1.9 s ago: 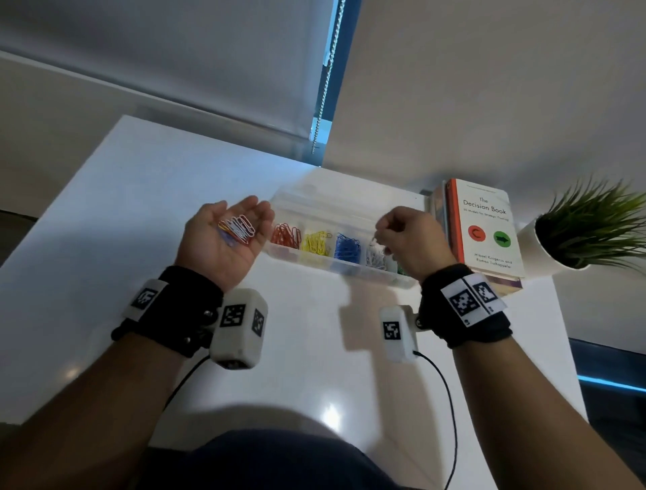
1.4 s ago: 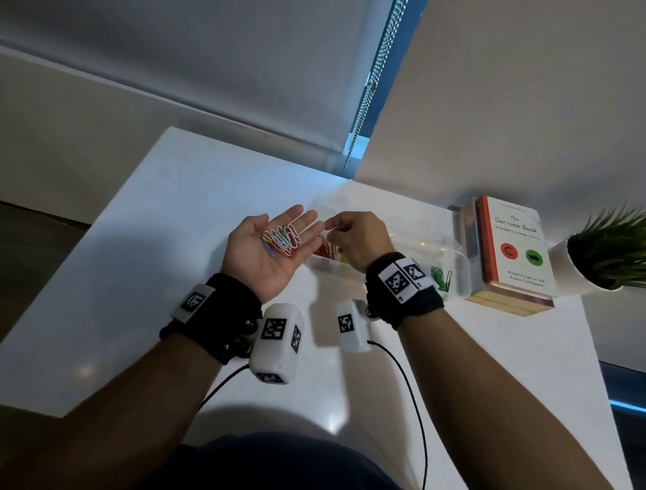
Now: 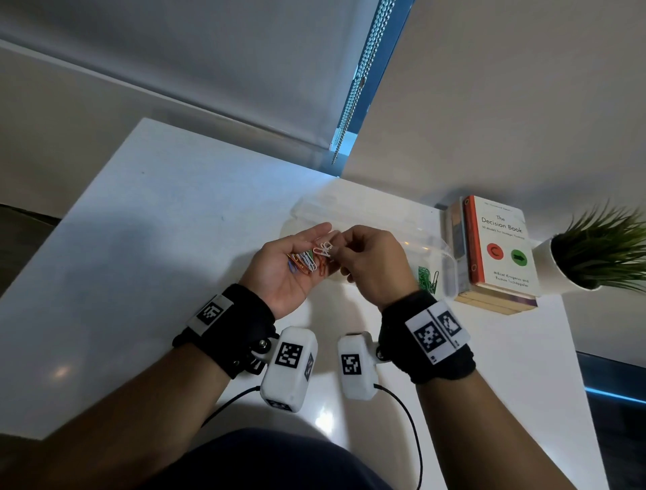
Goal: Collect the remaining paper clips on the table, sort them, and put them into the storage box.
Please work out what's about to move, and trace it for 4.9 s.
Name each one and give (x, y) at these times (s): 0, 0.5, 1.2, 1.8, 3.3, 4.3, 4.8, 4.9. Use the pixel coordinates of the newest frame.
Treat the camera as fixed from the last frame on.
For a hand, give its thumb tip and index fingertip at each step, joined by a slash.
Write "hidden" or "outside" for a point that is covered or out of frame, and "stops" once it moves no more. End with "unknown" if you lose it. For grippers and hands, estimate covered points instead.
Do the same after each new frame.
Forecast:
bunch of mixed-color paper clips: (308, 263) (311, 263) (317, 262) (323, 257) (321, 267) (276, 251) (301, 258) (303, 259)
white paper clip: (324, 249) (330, 253) (401, 240) hidden hidden hidden hidden hidden
left hand: (311, 246)/(332, 228) (319, 247)/(333, 227) (324, 243)/(343, 232) (317, 225)/(351, 227) (321, 245)/(354, 240) (259, 218)/(298, 217) (289, 224)/(326, 224) (291, 226)/(329, 225)
right hand: (334, 247)/(335, 253) (336, 255)/(332, 260) (399, 244)/(403, 249) (398, 247)/(403, 243) (344, 267)/(342, 260) (303, 235)/(304, 234) (319, 264)/(313, 264) (323, 266)/(317, 264)

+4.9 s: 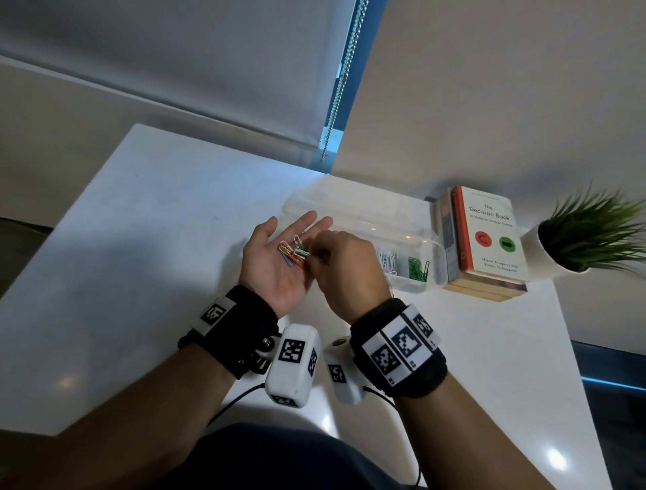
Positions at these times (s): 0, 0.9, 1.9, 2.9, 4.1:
bunch of mixed-color paper clips: (293, 251) (323, 252) (336, 270) (349, 272) (320, 263)
green paper clip: hidden (330, 251) (353, 269) hidden hidden
left hand: (280, 219)/(317, 217) (318, 223)/(351, 222) (333, 239)/(363, 241) (343, 234)/(378, 245) (322, 239)/(351, 231)
right hand: (312, 256)/(306, 255) (407, 254)/(399, 257) (358, 274)/(359, 277) (361, 261)/(354, 253) (346, 263)/(342, 269)

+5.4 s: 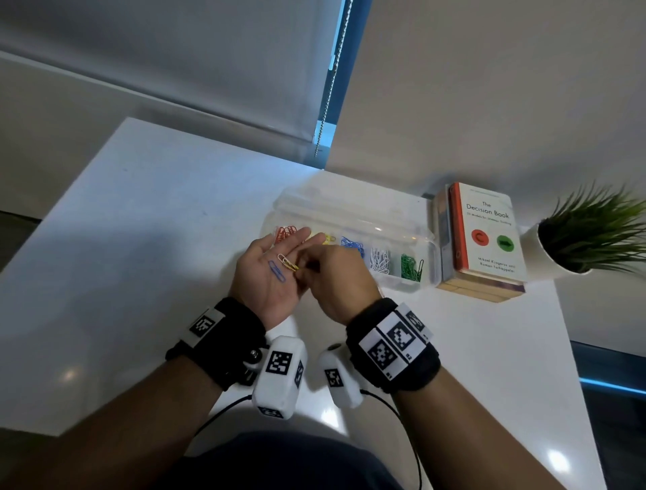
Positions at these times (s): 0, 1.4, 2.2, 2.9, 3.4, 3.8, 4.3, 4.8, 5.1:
clear plastic storage box: (351, 240) (351, 240) (351, 240) (351, 240) (351, 240) (357, 236) (351, 264) stops
blue paper clip: (276, 271) (301, 261) (329, 264) hidden hidden hidden hidden hidden hidden
left hand: (275, 235)/(310, 234) (295, 221)/(335, 233) (313, 227)/(354, 242) (272, 174)/(279, 173) (305, 185)/(308, 191) (282, 160)/(280, 159) (270, 222)/(280, 226) (292, 254)/(300, 236) (291, 272)/(299, 242)
right hand: (299, 270)/(298, 273) (372, 241)/(372, 243) (327, 270)/(323, 262) (385, 217)/(392, 215) (401, 216)/(428, 219) (449, 195)/(467, 192) (452, 256)/(432, 261) (404, 294)/(409, 264) (403, 300)/(411, 265)

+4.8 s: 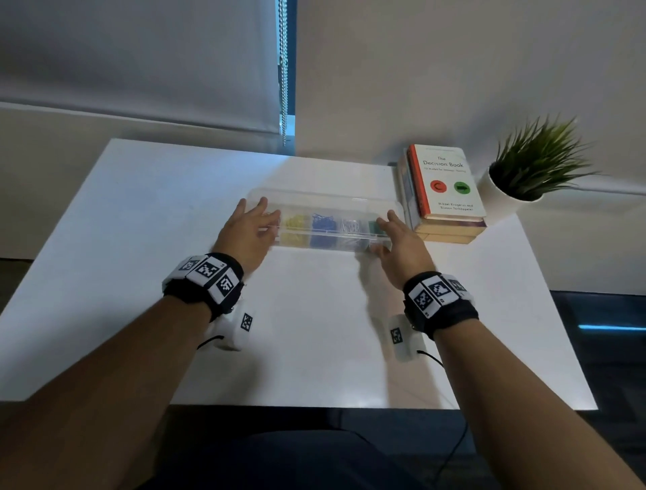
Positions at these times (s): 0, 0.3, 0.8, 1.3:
left hand: (272, 225)/(278, 211) (275, 243)/(278, 216) stops

